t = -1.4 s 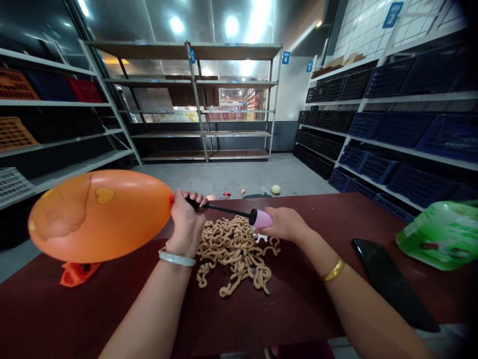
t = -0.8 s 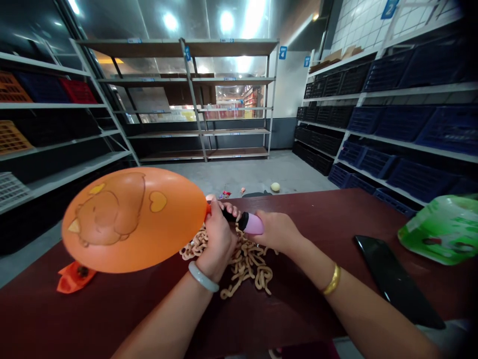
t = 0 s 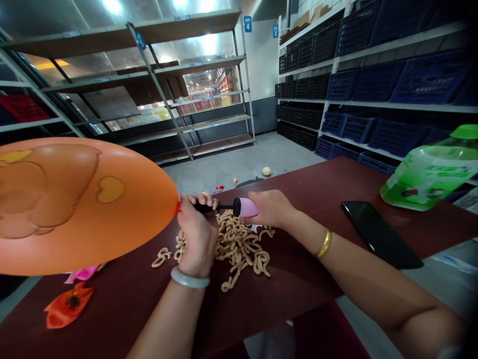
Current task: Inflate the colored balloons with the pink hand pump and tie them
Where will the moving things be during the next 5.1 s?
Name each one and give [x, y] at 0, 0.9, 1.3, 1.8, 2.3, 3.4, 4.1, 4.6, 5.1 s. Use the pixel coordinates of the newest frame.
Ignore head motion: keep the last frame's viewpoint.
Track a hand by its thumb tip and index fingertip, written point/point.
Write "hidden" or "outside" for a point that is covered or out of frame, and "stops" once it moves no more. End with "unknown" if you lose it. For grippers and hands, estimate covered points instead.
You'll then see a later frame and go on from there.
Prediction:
orange balloon with bear print: [78, 206] [41, 230] [123, 224] [23, 207] [18, 222] [146, 176] [231, 167] [244, 147] [271, 128]
pink hand pump: [245, 207] [244, 207] [243, 213] [238, 212] [244, 209] [282, 199] [277, 214] stops
left hand: [188, 191]/[194, 203] [152, 191]/[159, 203] [205, 194]/[210, 204] [163, 191]/[168, 202] [154, 195]/[161, 203] [209, 193]/[206, 206] [250, 209]/[246, 218] [255, 208]/[254, 211] [247, 203]/[250, 216]
right hand: [242, 220]/[252, 204] [246, 219]/[254, 204] [241, 224]/[249, 209] [241, 223]/[249, 209] [247, 220]/[255, 206] [278, 204]/[283, 194] [242, 213]/[235, 210] unknown

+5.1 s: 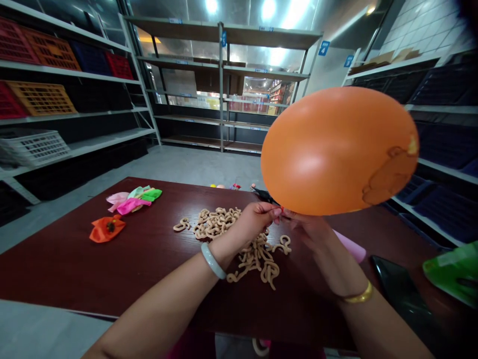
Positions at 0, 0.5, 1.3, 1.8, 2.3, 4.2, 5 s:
orange balloon with bear print: [338, 152] [249, 125] [221, 145] [220, 153] [230, 146] [245, 140] [264, 155]
beige hook-shaped balloon tie: hidden hidden [236, 191] [249, 189] [241, 198] hidden [248, 197]
left hand: [283, 211]/[280, 224] [233, 174]/[234, 182] [218, 171]/[220, 179] [220, 172]/[221, 179] [232, 178]/[235, 183] [231, 183]/[225, 189] [248, 197]/[251, 197]

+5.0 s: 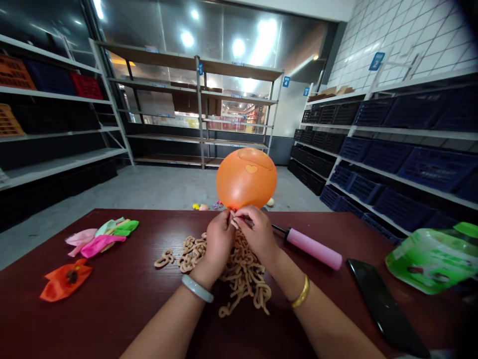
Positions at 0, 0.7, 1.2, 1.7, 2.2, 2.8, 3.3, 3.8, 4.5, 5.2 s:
orange balloon with bear print: [246, 179] [242, 182] [227, 182] [231, 174] [231, 176] [230, 170] [236, 177] [244, 181] [229, 177] [224, 181]
beige hook-shaped balloon tie: [235, 220] [237, 219] [240, 220] [240, 219] [240, 219] [238, 220] [241, 220] [240, 222] [243, 220] [258, 219]
left hand: [234, 220]/[237, 220] [236, 213]/[240, 217] [239, 216]/[243, 216] [238, 216]/[241, 215] [238, 216]/[243, 215] [237, 215]/[241, 218] [240, 217]/[243, 220] [240, 218]/[243, 220] [240, 217]/[243, 219] [255, 220]/[252, 232]
right hand: [238, 218]/[235, 217] [241, 214]/[239, 217] [243, 214]/[244, 217] [245, 214]/[242, 215] [244, 214]/[244, 215] [243, 216]/[241, 220] [246, 214]/[243, 215] [244, 217]/[242, 218] [247, 210]/[246, 213] [264, 201]/[261, 207]

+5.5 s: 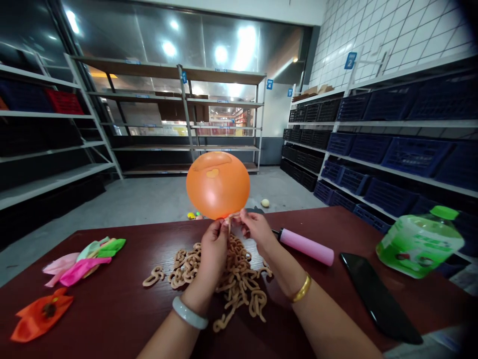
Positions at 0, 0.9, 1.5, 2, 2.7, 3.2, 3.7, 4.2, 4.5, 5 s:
orange balloon with bear print: [218, 185] hidden hidden [204, 216] stops
pink hand pump: [290, 239] [290, 239] [290, 239] [290, 239] [290, 239] [290, 239] [288, 239] [262, 223] [257, 234] [256, 238]
plain deep orange balloon: [42, 316] [42, 316] [42, 316] [26, 330] [204, 226] [235, 224] [206, 218] [174, 221] [169, 220] [187, 226]

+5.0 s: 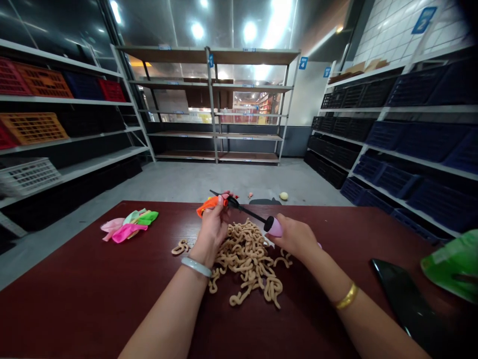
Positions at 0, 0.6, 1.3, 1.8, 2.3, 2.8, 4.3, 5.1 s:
pink hand pump: [274, 227] [272, 225] [271, 229] [272, 229] [265, 231] [278, 232] [267, 237] [261, 240]
plain deep orange balloon: [210, 206] [223, 204] [225, 204] [235, 210] [225, 208] [171, 200] [164, 194] [156, 190]
left hand: [223, 196]/[224, 196] [226, 198]/[228, 199] [235, 198]/[237, 201] [249, 207]/[250, 208] [236, 200]/[237, 205] [211, 192]/[211, 190] [204, 192]/[204, 202] [201, 192]/[196, 199]
right hand: [269, 234]/[276, 225] [265, 231]/[274, 222] [267, 237]/[274, 227] [267, 237]/[275, 227] [262, 240]/[269, 230] [272, 240]/[279, 232] [263, 249]/[268, 235] [256, 253]/[259, 236]

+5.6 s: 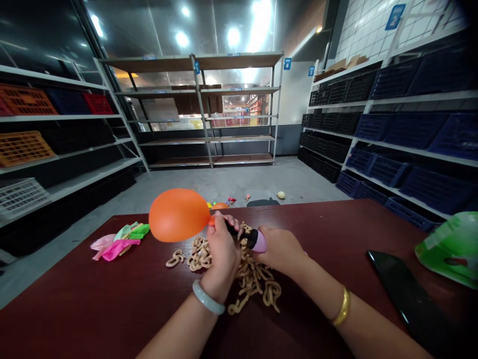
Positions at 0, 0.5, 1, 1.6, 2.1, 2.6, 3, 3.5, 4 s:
pink hand pump: [258, 241] [256, 242] [259, 241] [258, 243] [261, 243] [258, 242] [265, 242] [260, 244] [269, 239]
plain deep orange balloon: [179, 215] [145, 205] [176, 215] [135, 211] [185, 215] [138, 201] [152, 215] [182, 222] [118, 219]
left hand: [224, 211]/[225, 221] [201, 203]/[199, 212] [226, 211]/[227, 222] [191, 203]/[195, 212] [227, 212]/[230, 222] [198, 202]/[201, 212] [204, 205]/[207, 215] [237, 215]/[240, 227] [193, 203]/[197, 213]
right hand: [254, 250]/[261, 240] [249, 251]/[257, 239] [256, 249]/[263, 240] [254, 249]/[262, 239] [257, 251]/[266, 242] [254, 250]/[263, 238] [261, 250]/[270, 240] [256, 250]/[262, 239] [262, 243]/[270, 232]

